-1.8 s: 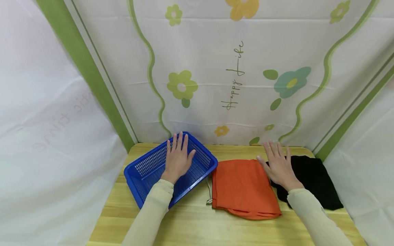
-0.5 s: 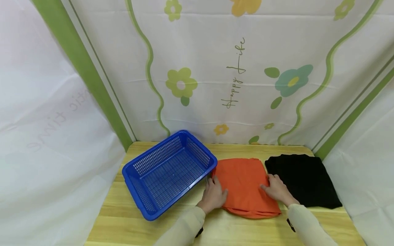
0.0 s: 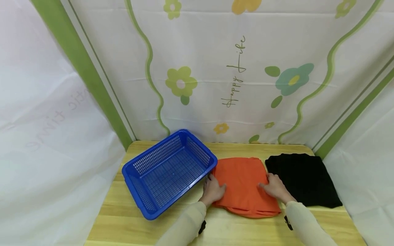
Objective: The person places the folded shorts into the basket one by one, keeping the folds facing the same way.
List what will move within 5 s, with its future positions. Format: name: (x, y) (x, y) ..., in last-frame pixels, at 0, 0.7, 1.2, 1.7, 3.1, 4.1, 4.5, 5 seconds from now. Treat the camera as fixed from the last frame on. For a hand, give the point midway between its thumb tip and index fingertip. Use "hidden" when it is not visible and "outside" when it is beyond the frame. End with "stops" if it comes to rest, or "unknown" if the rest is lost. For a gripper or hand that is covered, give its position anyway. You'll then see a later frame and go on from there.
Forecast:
folded orange shorts: (244, 187) (247, 191) (255, 186) (247, 164) (185, 151) (173, 166) (172, 167) (171, 170)
left hand: (217, 180) (229, 188) (239, 180) (229, 158) (167, 157) (157, 173) (158, 176) (158, 184)
right hand: (265, 181) (264, 187) (270, 177) (266, 161) (202, 138) (192, 150) (192, 153) (190, 161)

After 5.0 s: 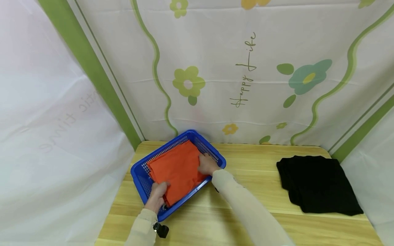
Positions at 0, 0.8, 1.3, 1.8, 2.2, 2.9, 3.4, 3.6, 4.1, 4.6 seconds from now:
folded black shorts: (318, 184) (318, 184) (318, 184) (318, 184) (318, 184) (318, 184) (318, 184) (314, 184) (311, 182) (308, 183)
left hand: (166, 185) (176, 195) (176, 182) (199, 173) (228, 173) (262, 182) (268, 184) (270, 185) (275, 188) (282, 191)
right hand: (198, 162) (199, 179) (196, 169) (223, 165) (257, 170) (321, 177) (340, 178) (340, 180) (332, 184) (326, 187)

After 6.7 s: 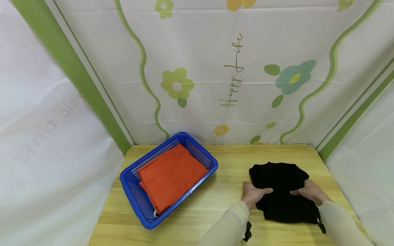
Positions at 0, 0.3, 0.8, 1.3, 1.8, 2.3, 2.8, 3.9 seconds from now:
folded black shorts: (284, 192) (281, 195) (269, 193) (252, 179) (221, 164) (186, 162) (175, 165) (173, 175)
left hand: (262, 188) (263, 191) (253, 187) (234, 171) (203, 162) (169, 165) (157, 171) (154, 181)

